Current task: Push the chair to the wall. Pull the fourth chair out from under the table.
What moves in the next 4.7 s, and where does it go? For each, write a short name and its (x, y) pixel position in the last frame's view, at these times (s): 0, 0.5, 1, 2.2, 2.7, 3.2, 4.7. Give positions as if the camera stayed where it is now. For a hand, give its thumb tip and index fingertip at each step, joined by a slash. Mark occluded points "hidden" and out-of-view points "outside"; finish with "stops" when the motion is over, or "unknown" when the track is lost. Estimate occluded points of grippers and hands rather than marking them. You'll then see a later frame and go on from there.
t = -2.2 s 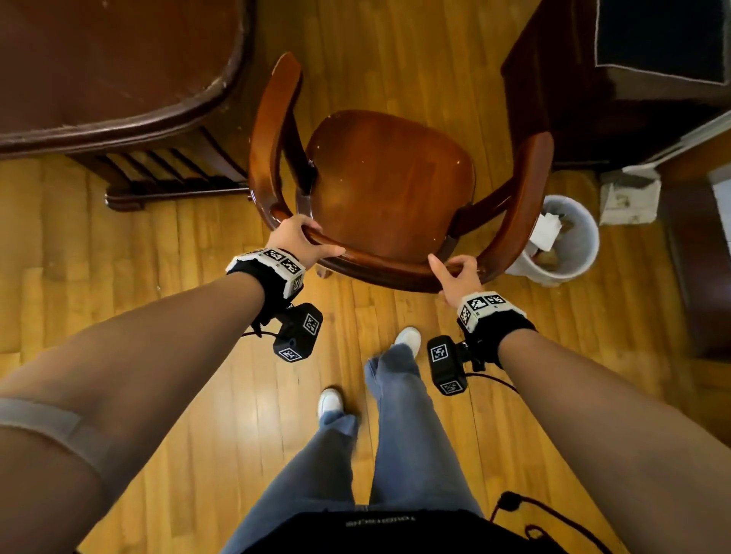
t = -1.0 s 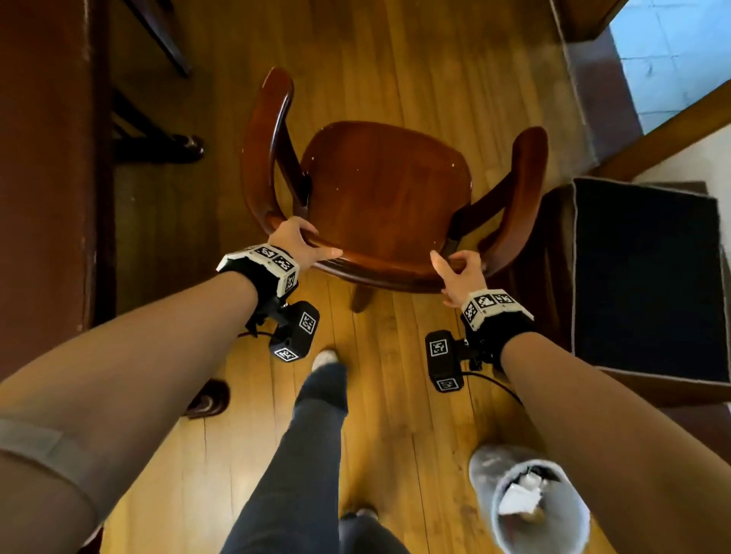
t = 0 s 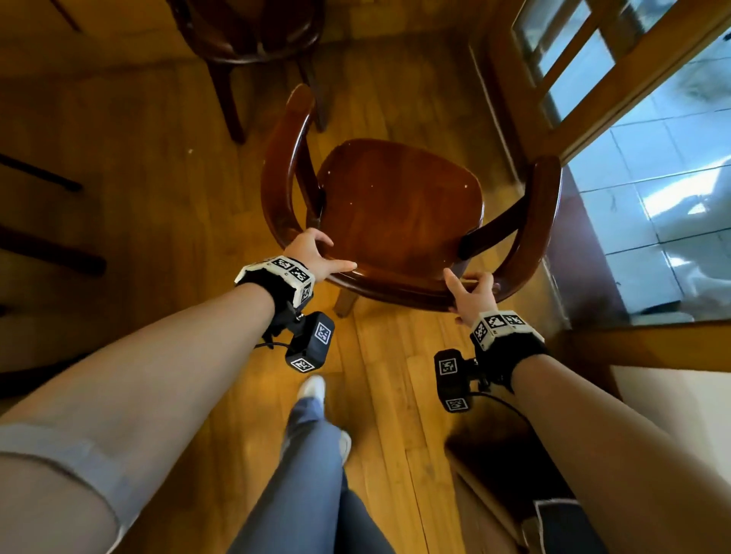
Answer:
wooden armchair: (400, 217) (440, 111) (452, 39) outside outside hidden hidden
wooden armchair with a scuffed seat: (34, 234) (34, 234) (34, 234) (34, 234) (34, 234) (34, 234) outside
left hand: (356, 261)/(332, 243) (438, 75)/(411, 74) outside outside (243, 43)/(218, 55) (18, 94)/outside outside
right hand: (446, 267)/(461, 275) (512, 90)/(510, 105) outside outside outside outside/(99, 15) outside

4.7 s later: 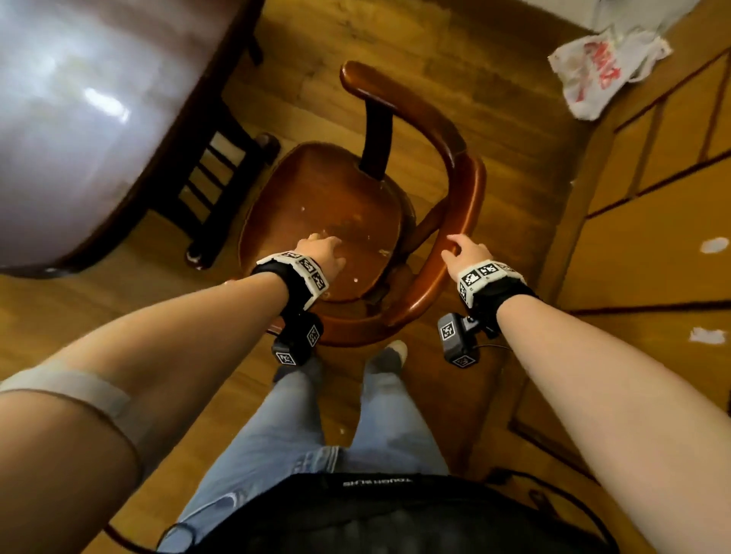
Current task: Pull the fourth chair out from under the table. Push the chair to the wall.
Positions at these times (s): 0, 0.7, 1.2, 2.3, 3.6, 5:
wooden armchair with a scuffed seat: (340, 219) (307, 260) (287, 274) (292, 249) (384, 516) (380, 429)
left hand: (343, 260)/(337, 241) (284, 321)/(276, 300) (247, 346)/(241, 319) (230, 303)/(164, 279) (311, 467)/(295, 399) (253, 160)/(267, 141)
right hand: (447, 250)/(451, 234) (386, 321)/(396, 307) (340, 329)/(344, 318) (320, 326)/(328, 332) (341, 544)/(344, 538) (340, 212)/(342, 213)

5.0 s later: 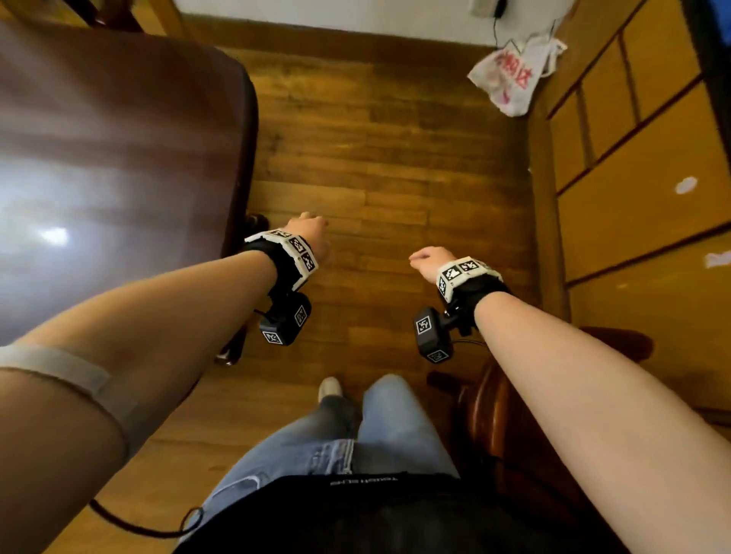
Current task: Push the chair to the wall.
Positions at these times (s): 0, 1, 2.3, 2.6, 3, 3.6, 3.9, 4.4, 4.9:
glossy wooden armchair: (108, 14) (108, 14) (108, 14) (64, 5) (79, 9) (166, 13) (234, 27) (334, 55) (361, 47)
left hand: (323, 244)/(323, 223) outside outside outside outside outside outside outside/(365, 6) outside
right hand: (412, 262)/(408, 262) outside outside outside outside outside outside outside outside

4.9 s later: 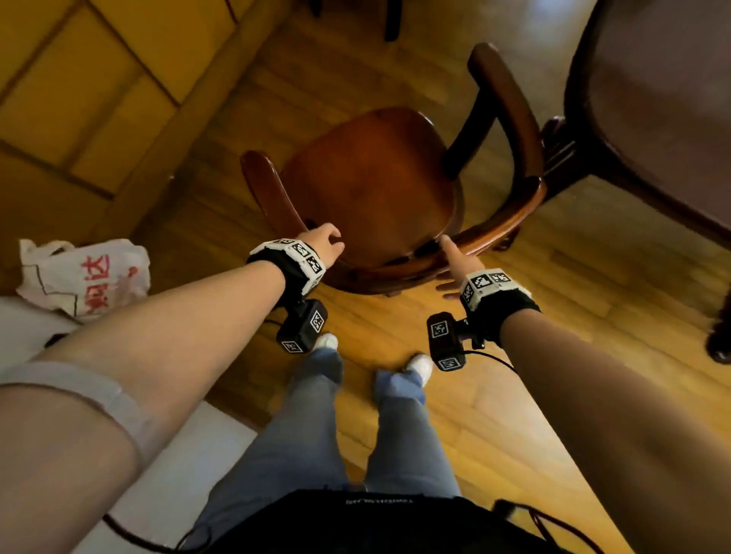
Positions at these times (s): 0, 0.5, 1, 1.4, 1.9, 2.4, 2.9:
glossy wooden armchair: (377, 192) (376, 194) (360, 152) (333, 83) (297, 13) outside outside
left hand: (343, 243)/(337, 238) (416, 258)/(395, 268) (383, 185)/(372, 199) (340, 70)/(333, 94) outside outside outside
right hand: (441, 236)/(440, 263) (485, 221)/(489, 232) (455, 152)/(470, 157) (412, 44)/(424, 47) outside outside outside

